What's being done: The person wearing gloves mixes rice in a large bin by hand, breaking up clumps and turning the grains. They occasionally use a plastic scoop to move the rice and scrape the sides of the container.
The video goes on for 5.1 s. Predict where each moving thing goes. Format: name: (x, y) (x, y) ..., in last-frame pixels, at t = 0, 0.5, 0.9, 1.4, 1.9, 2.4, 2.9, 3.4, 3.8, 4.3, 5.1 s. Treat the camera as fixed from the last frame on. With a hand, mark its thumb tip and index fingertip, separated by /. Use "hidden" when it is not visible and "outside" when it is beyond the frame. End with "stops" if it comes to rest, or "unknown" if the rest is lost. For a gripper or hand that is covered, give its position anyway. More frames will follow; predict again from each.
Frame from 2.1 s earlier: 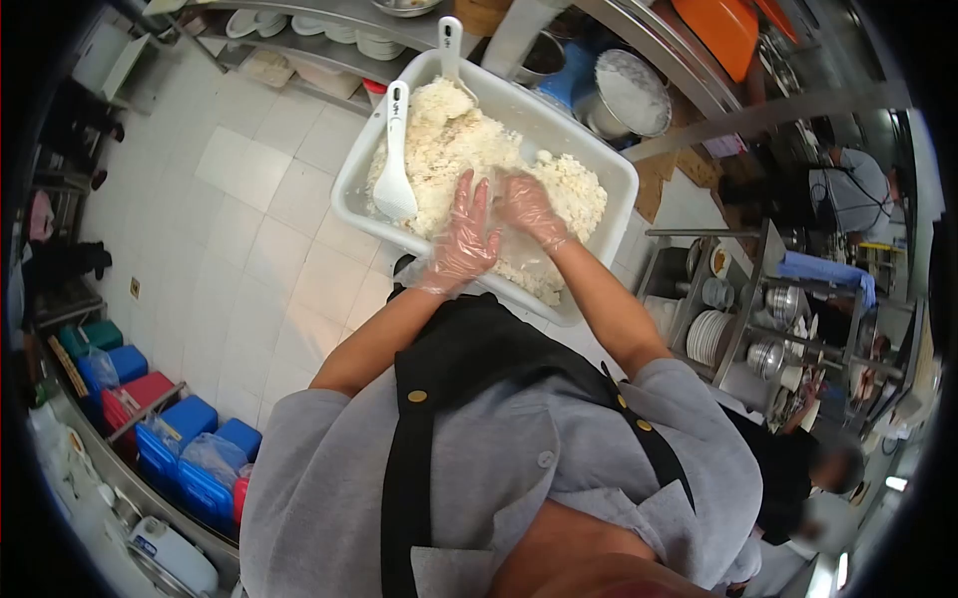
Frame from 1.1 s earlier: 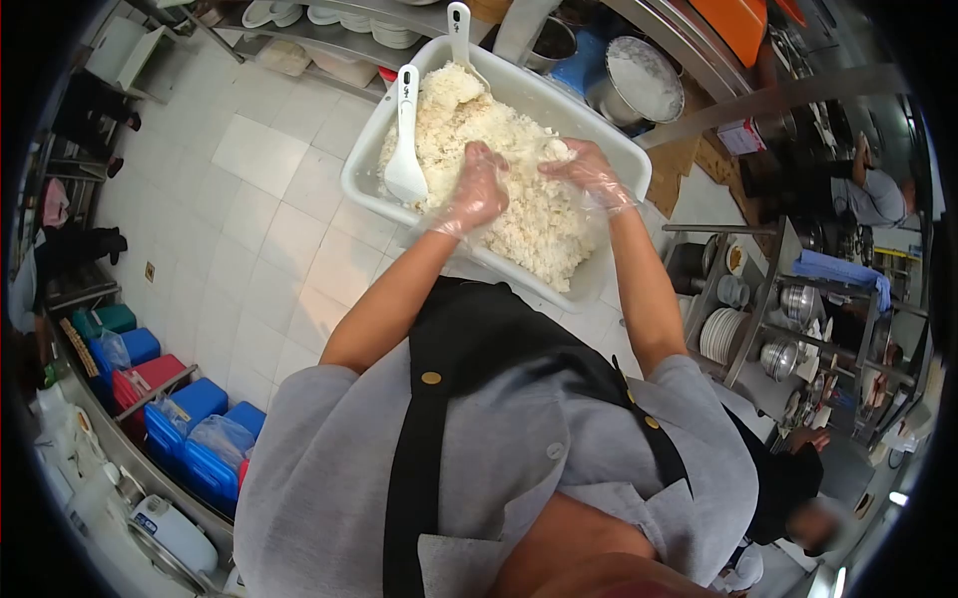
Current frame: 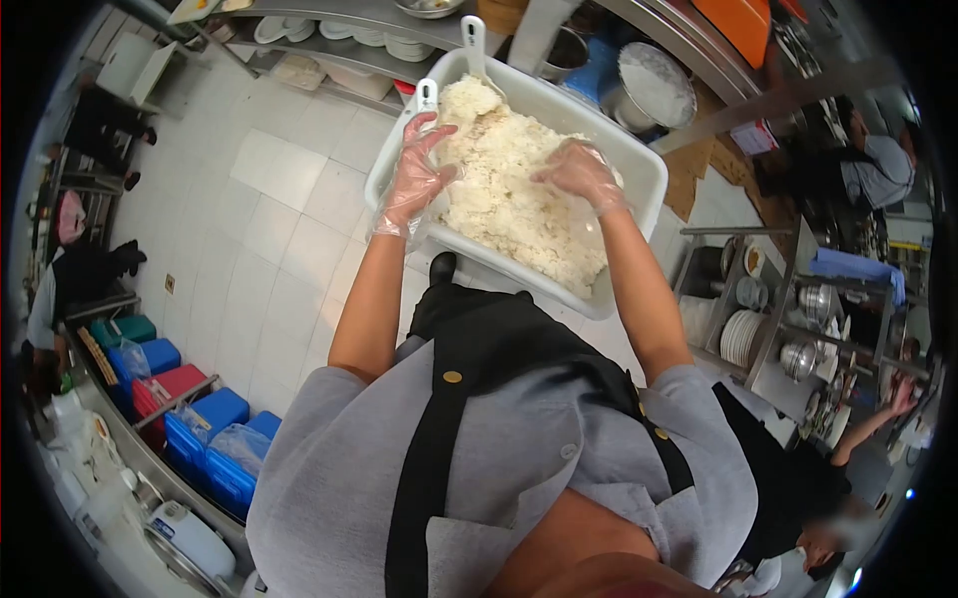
white plastic rice scoop: (425, 108) (417, 152) (420, 151) stops
cooked white rice: (516, 187) (527, 180) (522, 163) (503, 177) (505, 177) (510, 181) (509, 182) (513, 184) (516, 190) (523, 196) (513, 187)
left hand: (456, 173)/(459, 133) (447, 197)/(434, 169) stops
right hand: (535, 174)/(555, 163) (526, 148)/(539, 140) (532, 146)/(531, 146) (535, 225)/(543, 184) (533, 241)/(540, 188) (520, 225)/(538, 182) (520, 240)/(521, 201) (559, 197)/(563, 186) (591, 166)/(587, 151) (581, 170)/(590, 155) (542, 198)/(544, 161)

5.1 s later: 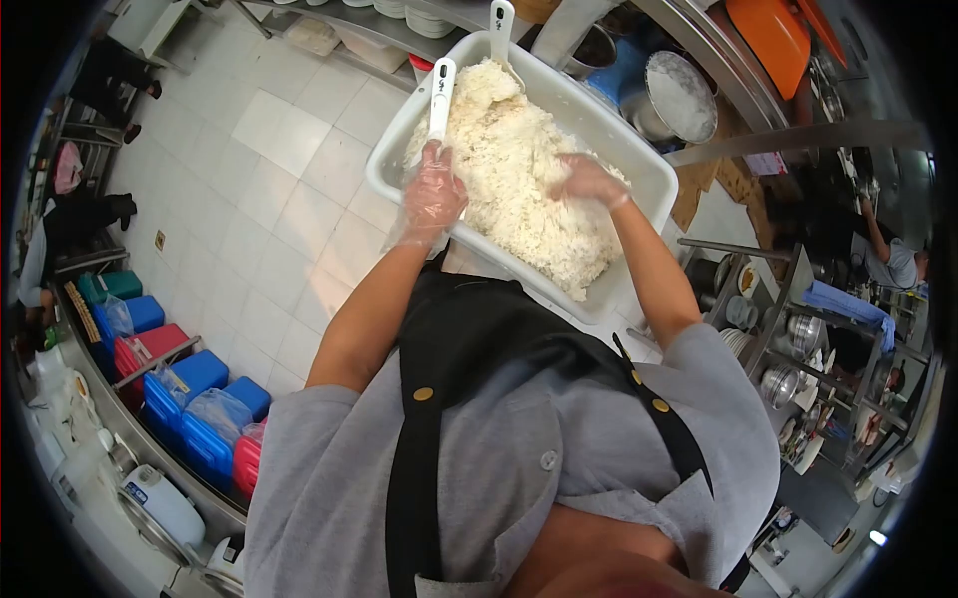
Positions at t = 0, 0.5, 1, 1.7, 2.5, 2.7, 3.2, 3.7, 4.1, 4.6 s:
cooked white rice: (521, 179) (526, 181) (521, 182) (526, 184) (519, 184) (520, 186) (524, 194) (537, 196) (548, 202) (540, 190)
left hand: (455, 180)/(447, 151) (453, 180)/(448, 152) (455, 178)/(448, 147) (488, 132)/(488, 115) (468, 190)/(477, 147) (471, 185)/(477, 145) (527, 153)/(528, 114) (540, 166)/(547, 146) (618, 166)/(612, 149) (599, 206)/(600, 181)
right hand: (549, 195)/(555, 157) (539, 132)/(548, 116) (510, 167)/(527, 155) (566, 215)/(583, 187) (495, 164)/(495, 145) (486, 168)/(497, 133) (535, 124)/(539, 115) (564, 189)/(567, 165) (597, 193)/(618, 163) (593, 230)/(613, 210)

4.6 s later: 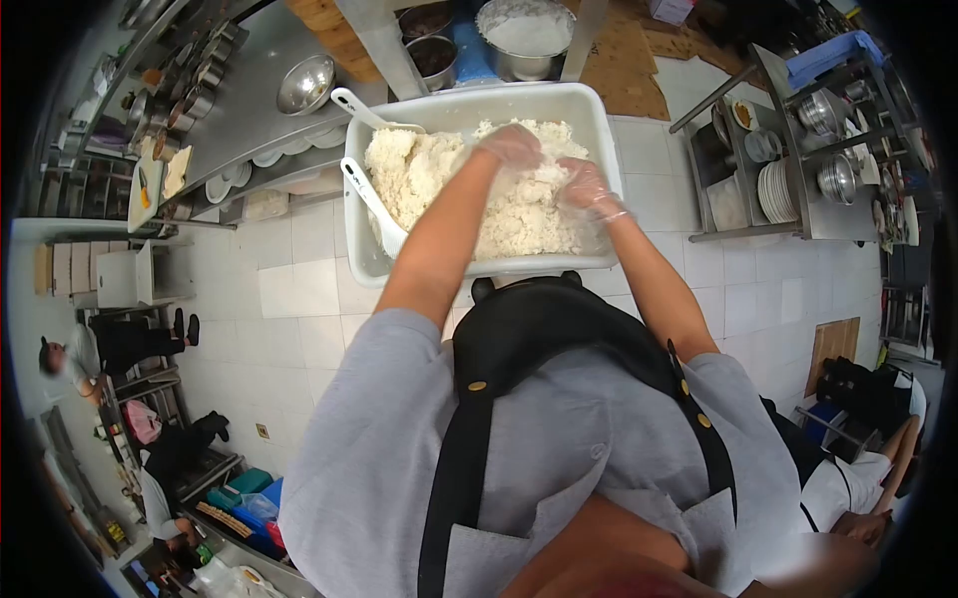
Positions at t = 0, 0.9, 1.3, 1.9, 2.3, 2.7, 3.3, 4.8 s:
cooked white rice: (491, 191) (498, 190) (480, 185) (484, 191) (479, 186) (475, 185) (463, 184) (480, 193)
left hand: (542, 165)/(532, 144) (495, 174)/(477, 132) (507, 246)/(472, 191) (526, 177)/(518, 179) (494, 253)/(455, 206) (470, 235)/(430, 213) (490, 202)/(470, 191) (468, 186)/(456, 170)
right hand: (556, 187)/(559, 158) (544, 150)/(565, 142) (528, 174)/(544, 142) (539, 150)/(545, 139) (557, 205)/(569, 206) (554, 202)/(558, 207) (497, 172)/(502, 172) (509, 187)/(493, 175)

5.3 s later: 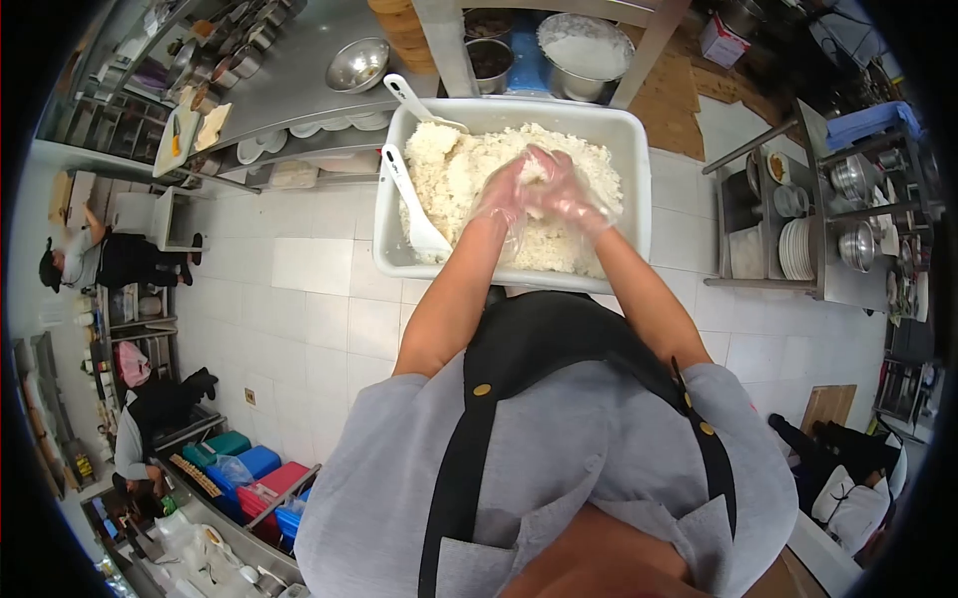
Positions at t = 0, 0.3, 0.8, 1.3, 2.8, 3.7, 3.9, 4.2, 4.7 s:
cooked white rice: (518, 194) (524, 192) (528, 185) (490, 206) (506, 198) (529, 200) (524, 194) (511, 192) (510, 210)
left hand: (526, 162)/(535, 165) (546, 179)/(542, 165) (538, 192)/(552, 167) (535, 161)/(540, 142) (428, 193)/(431, 178) (547, 146)/(531, 146) (553, 146)/(542, 147) (561, 141)/(538, 144) (550, 159)/(526, 150)
right hand: (521, 198)/(539, 143) (536, 221)/(550, 162) (548, 198)/(564, 154) (550, 164)/(548, 127) (525, 211)/(519, 205) (577, 149)/(586, 154) (582, 152)/(592, 163) (571, 147)/(559, 156) (568, 167)/(571, 149)

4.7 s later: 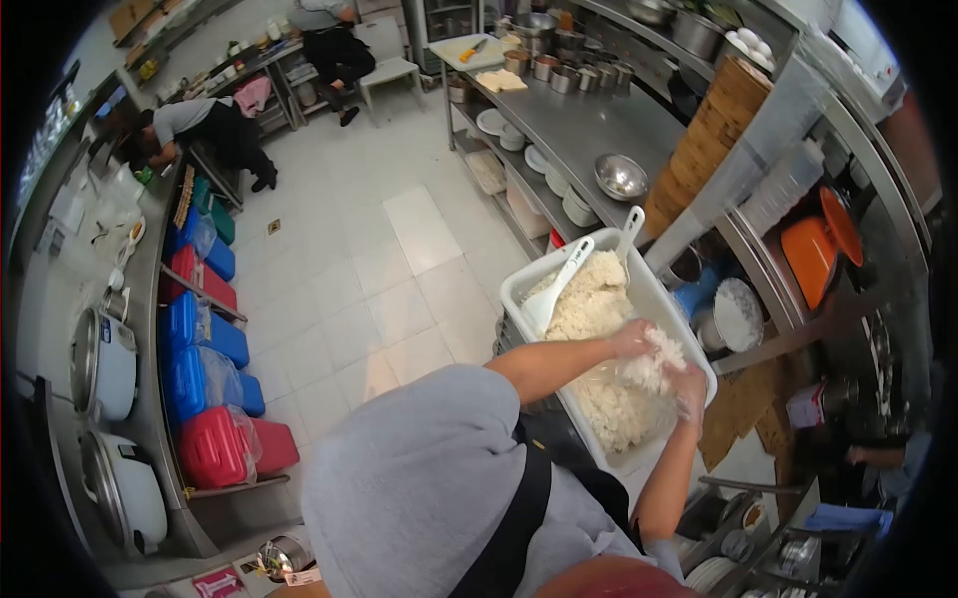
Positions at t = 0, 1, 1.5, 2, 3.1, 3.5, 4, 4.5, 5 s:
left hand: (660, 352)/(651, 334) (570, 362)/(567, 350) (579, 318)/(600, 325) (581, 280)/(576, 288) (614, 368)/(651, 357) (651, 354)/(677, 346) (602, 362)/(623, 354) (618, 354)/(637, 341) (612, 368)/(625, 371)
right hand: (664, 366)/(674, 360) (608, 306)/(608, 320) (609, 309)/(606, 313) (584, 296)/(595, 283) (620, 389)/(666, 376) (668, 342)/(670, 346) (616, 397)/(638, 386) (630, 375)/(641, 367) (617, 401)/(625, 400)

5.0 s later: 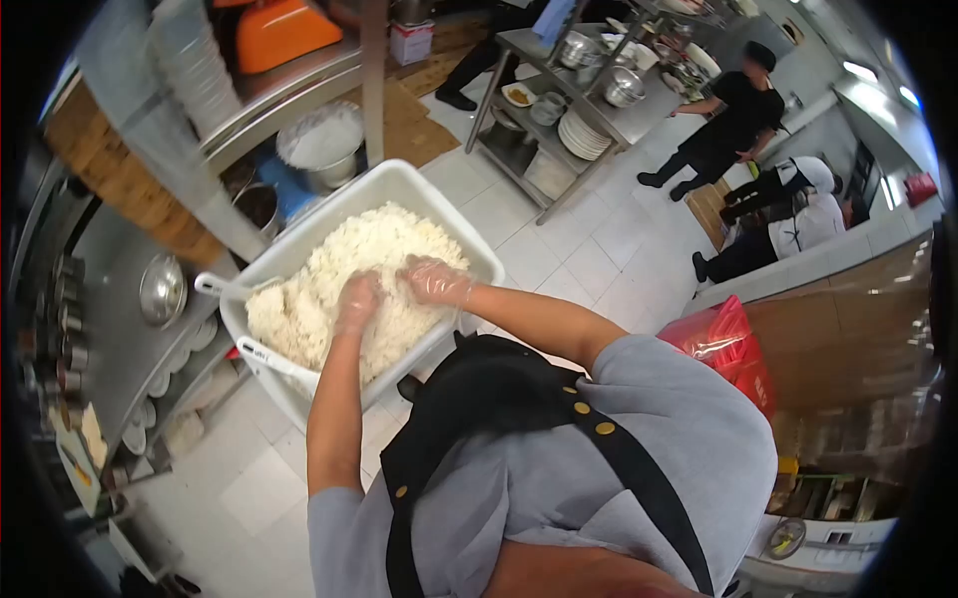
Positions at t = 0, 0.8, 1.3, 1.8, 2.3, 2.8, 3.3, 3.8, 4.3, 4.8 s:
cooked white rice: (356, 290) (375, 282) (383, 292) (360, 296) (339, 303) (349, 299) (354, 298) (365, 298) (356, 294) (368, 297)
left hand: (378, 293)/(380, 276) (378, 268)/(356, 261) (413, 319)/(359, 315) (383, 344)/(345, 329) (397, 345)/(342, 316) (394, 310)/(329, 296) (369, 293)/(328, 268) (350, 250)/(329, 232) (367, 280)/(360, 265) (352, 275)/(316, 252)
right hand: (413, 281)/(411, 271) (430, 292)/(398, 271) (370, 238)/(379, 211) (427, 258)/(437, 273) (407, 259)/(400, 285) (367, 269)/(361, 263) (384, 287)/(358, 273) (361, 249)/(358, 225) (405, 281)/(396, 249) (363, 234)/(363, 219)

